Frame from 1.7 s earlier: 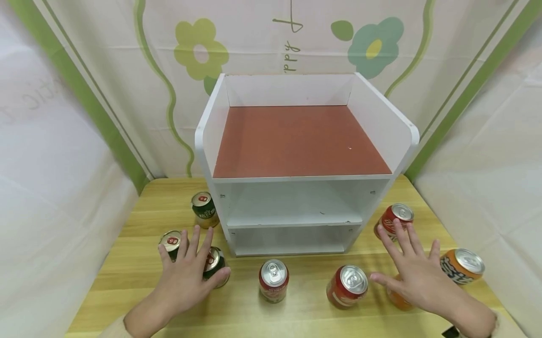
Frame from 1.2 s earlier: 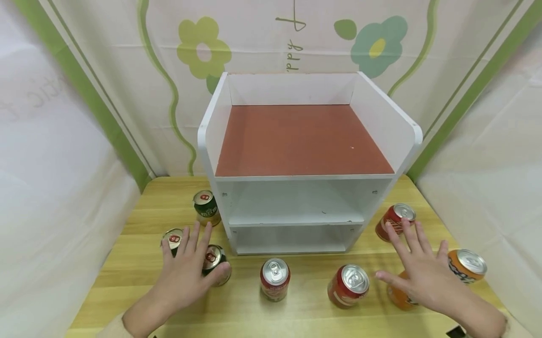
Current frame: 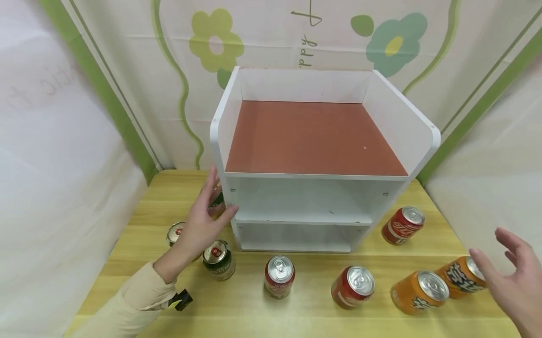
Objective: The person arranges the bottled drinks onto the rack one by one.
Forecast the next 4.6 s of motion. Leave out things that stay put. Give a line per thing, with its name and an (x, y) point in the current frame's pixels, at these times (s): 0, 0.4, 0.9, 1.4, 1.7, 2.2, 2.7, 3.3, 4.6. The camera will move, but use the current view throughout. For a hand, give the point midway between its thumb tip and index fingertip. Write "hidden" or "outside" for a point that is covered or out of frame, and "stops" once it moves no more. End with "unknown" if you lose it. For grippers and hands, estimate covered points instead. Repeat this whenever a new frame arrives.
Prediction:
orange Fanta can: (462, 276) (462, 276) (462, 276) (465, 276) (464, 276) (464, 276) (468, 276) (472, 267) (479, 245)
left hand: (224, 187) (231, 187) (233, 189) stops
right hand: (495, 241) (507, 253) (488, 267) (467, 271) (470, 269) (473, 270) (475, 269) (476, 256) (484, 230)

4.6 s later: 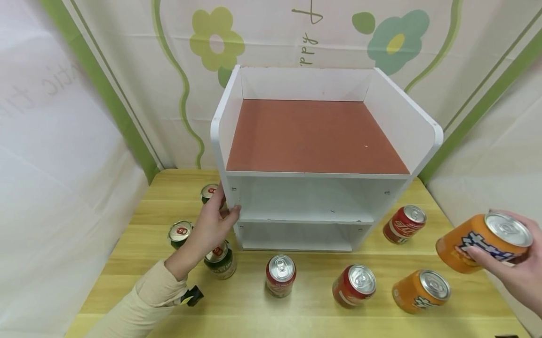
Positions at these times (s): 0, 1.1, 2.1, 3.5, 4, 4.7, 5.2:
orange Fanta can: (483, 242) (469, 229) (403, 232) (327, 244) (303, 227) (276, 202) (267, 174)
right hand: (487, 228) (469, 219) (400, 226) (316, 239) (291, 221) (264, 193) (256, 164)

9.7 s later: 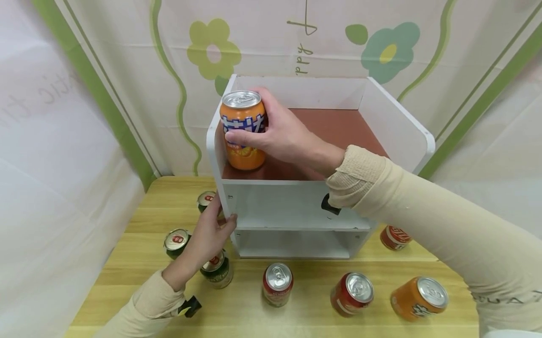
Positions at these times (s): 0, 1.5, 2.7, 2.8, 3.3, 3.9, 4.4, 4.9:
right hand: (232, 113) (257, 128) (321, 149) (325, 153) (343, 189) (372, 217) (398, 229) (426, 242)

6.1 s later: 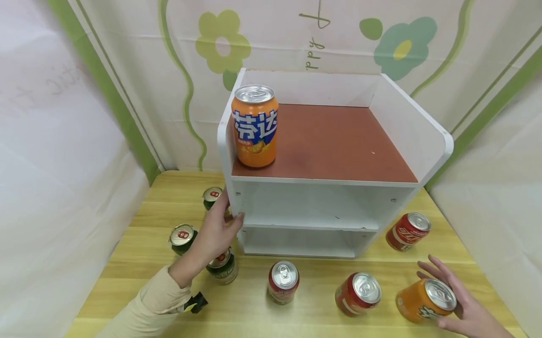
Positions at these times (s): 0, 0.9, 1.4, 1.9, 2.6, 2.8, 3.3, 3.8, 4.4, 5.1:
orange Fanta can: (425, 300) (425, 299) (425, 300) (426, 299) (429, 298) (432, 295) (439, 290) (435, 286) (407, 274) (381, 261)
right hand: (435, 288) (433, 295) (430, 297) (428, 295) (430, 290) (432, 288) (437, 282) (432, 279) (403, 269) (376, 255)

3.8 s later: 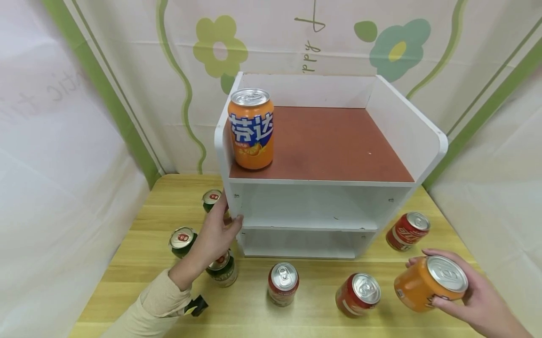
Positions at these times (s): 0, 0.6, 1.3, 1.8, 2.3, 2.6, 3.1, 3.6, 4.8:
orange Fanta can: (430, 284) (402, 272) (376, 259) (360, 245) (349, 229) (344, 220) (343, 189) (346, 150) (333, 131)
right hand: (431, 278) (401, 268) (374, 255) (358, 238) (343, 221) (338, 210) (335, 173) (338, 130) (325, 107)

